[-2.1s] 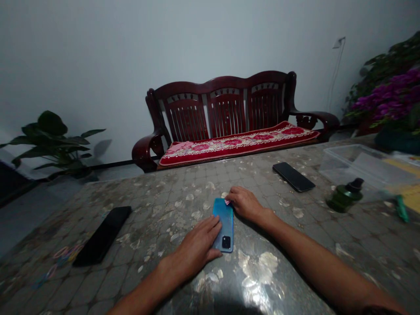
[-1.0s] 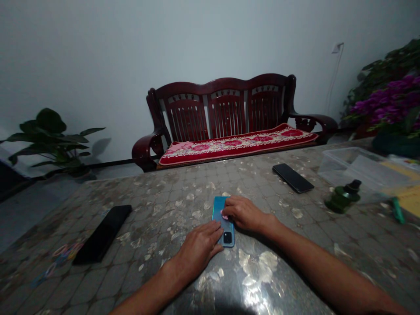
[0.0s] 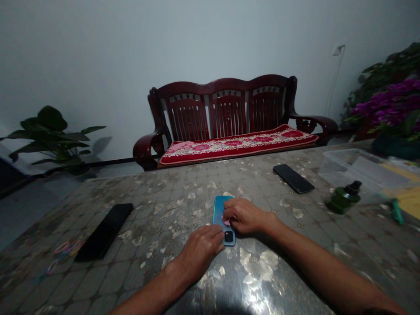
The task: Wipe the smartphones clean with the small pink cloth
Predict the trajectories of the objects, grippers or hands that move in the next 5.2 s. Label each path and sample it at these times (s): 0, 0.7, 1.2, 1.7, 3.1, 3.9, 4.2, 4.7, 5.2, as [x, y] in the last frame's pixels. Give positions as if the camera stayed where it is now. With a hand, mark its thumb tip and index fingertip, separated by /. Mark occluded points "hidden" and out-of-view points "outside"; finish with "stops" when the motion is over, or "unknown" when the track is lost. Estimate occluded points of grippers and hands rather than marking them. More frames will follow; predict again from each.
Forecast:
small pink cloth: [227, 221] [221, 214] [215, 214] [215, 218] [229, 211] [222, 217] [216, 207] [217, 206] [223, 202]
right hand: [231, 221]/[228, 225] [225, 212]/[221, 216] [221, 212]/[215, 216] [221, 216]/[215, 219] [234, 212]/[229, 216] [227, 217]/[221, 221] [221, 206]/[217, 209] [221, 206]/[217, 208] [228, 201]/[223, 204]

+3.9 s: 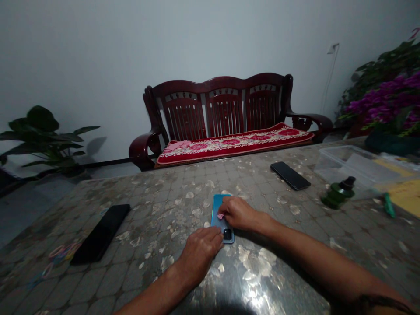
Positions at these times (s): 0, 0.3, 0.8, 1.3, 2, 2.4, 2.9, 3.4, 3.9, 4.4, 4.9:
blue iridescent smartphone: [222, 220] [223, 220] [224, 220] [222, 215] [219, 203] [218, 199] [214, 195] stops
small pink cloth: [220, 215] [214, 206] [215, 205] [222, 200] [219, 196] [221, 199] [213, 188] [211, 183] [211, 181] [218, 184] [221, 195]
left hand: [223, 241]/[223, 240] [223, 240]/[223, 240] [222, 241]/[224, 239] [220, 239]/[223, 236] [220, 222]/[219, 224] [222, 219]/[220, 217] [214, 212]/[216, 211] stops
right hand: [225, 216]/[219, 219] [219, 205]/[215, 208] [220, 204]/[215, 207] [227, 199]/[222, 202] [222, 195]/[217, 198] [226, 198]/[219, 201] [217, 186]/[213, 189] [214, 181]/[210, 184] [215, 179]/[210, 182] [221, 184]/[215, 187] [223, 195]/[218, 198]

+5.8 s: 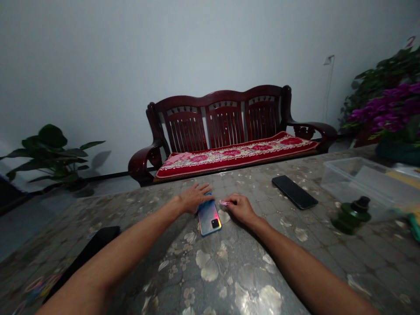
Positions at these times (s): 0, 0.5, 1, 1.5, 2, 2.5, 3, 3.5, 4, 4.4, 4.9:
blue iridescent smartphone: [208, 214] [208, 208] [214, 221] [216, 222] [216, 222] [217, 222] [216, 221] [214, 217] [210, 216] [206, 214] [204, 209]
small pink cloth: [224, 203] [225, 200] [223, 203] [218, 205] [218, 206] [217, 205] [221, 207] [221, 196] [211, 204] [213, 197] [218, 191]
left hand: [194, 207]/[214, 199] [199, 220]/[193, 209] [212, 245]/[209, 216] [217, 249]/[220, 220] [221, 248]/[223, 227] [225, 247]/[223, 230] [224, 247]/[222, 226] [216, 237]/[220, 217] unknown
right hand: [225, 203]/[220, 203] [227, 201]/[221, 200] [225, 201]/[222, 203] [220, 204]/[217, 206] [221, 206]/[217, 208] [221, 204]/[216, 207] [226, 206]/[220, 207] [226, 197]/[218, 196] [216, 204]/[208, 205] [216, 199]/[210, 199] [220, 194]/[213, 192]

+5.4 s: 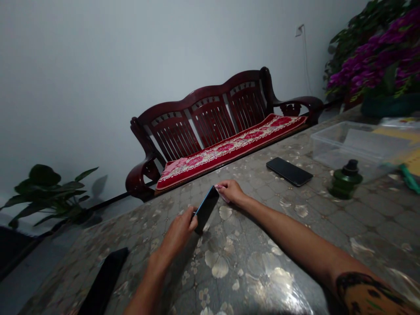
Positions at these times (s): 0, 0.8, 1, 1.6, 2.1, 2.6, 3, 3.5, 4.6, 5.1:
blue iridescent smartphone: [206, 208] [210, 215] [213, 216] stops
small pink cloth: [219, 186] [219, 192] [217, 196] [217, 198] [217, 197] [217, 209] [214, 202] [212, 200] [210, 210] [217, 210]
left hand: [196, 216]/[200, 213] [206, 235]/[210, 219] [207, 244]/[209, 215] [209, 243]/[212, 223] [219, 241]/[222, 233] [220, 239]/[224, 234] [221, 238]/[223, 235] [221, 238]/[223, 234] stops
right hand: [216, 187]/[214, 189] [220, 194]/[215, 195] [222, 197]/[215, 198] [222, 198]/[215, 200] [221, 196]/[215, 199] [219, 205]/[216, 210] [217, 200]/[214, 205] [216, 197]/[212, 202] [214, 207]/[209, 213] [221, 206]/[215, 213]

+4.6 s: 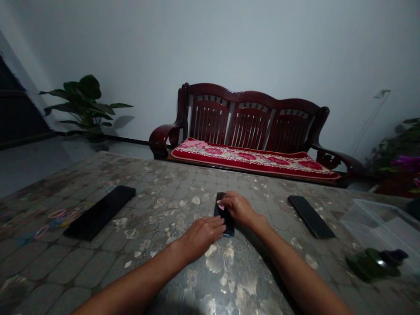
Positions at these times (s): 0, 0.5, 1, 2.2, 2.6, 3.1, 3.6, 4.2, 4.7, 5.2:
blue iridescent smartphone: [225, 215] [223, 214] [224, 214] [221, 216] [221, 218] [216, 204] [215, 204] [216, 206] [220, 215] [224, 218]
small pink cloth: [220, 205] [227, 208] [229, 211] [225, 209] [225, 211] [226, 206] [229, 204] [232, 202] [229, 202] [227, 210]
left hand: [220, 235]/[225, 232] [221, 234]/[225, 231] [221, 234]/[225, 232] [210, 201]/[232, 198] [210, 201]/[232, 199] [199, 202]/[211, 192] [201, 209]/[205, 198] [210, 221]/[199, 211] [219, 238]/[208, 226] [215, 236]/[220, 230]
right hand: [226, 204]/[219, 206] [233, 208]/[224, 210] [234, 210]/[226, 212] [228, 209]/[223, 210] [229, 211]/[223, 213] [229, 209]/[225, 211] [231, 205]/[228, 207] [236, 204]/[230, 205] [234, 204]/[227, 204] [231, 210]/[225, 211]

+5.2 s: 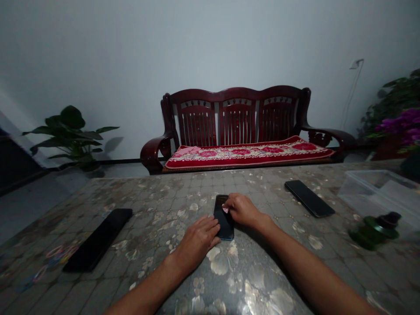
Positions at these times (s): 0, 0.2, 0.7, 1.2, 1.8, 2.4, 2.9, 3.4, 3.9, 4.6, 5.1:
small pink cloth: [226, 209] [224, 211] [223, 210] [222, 199] [214, 206] [220, 212] [226, 209] [228, 207] [229, 206] [228, 213] [228, 214]
right hand: [230, 209]/[224, 211] [229, 211]/[222, 214] [228, 208]/[222, 213] [227, 199]/[222, 202] [220, 203]/[214, 207] [225, 209]/[221, 215] [231, 208]/[224, 212] [234, 206]/[226, 209] [234, 206]/[226, 210] [233, 211]/[227, 216] [233, 212]/[227, 217]

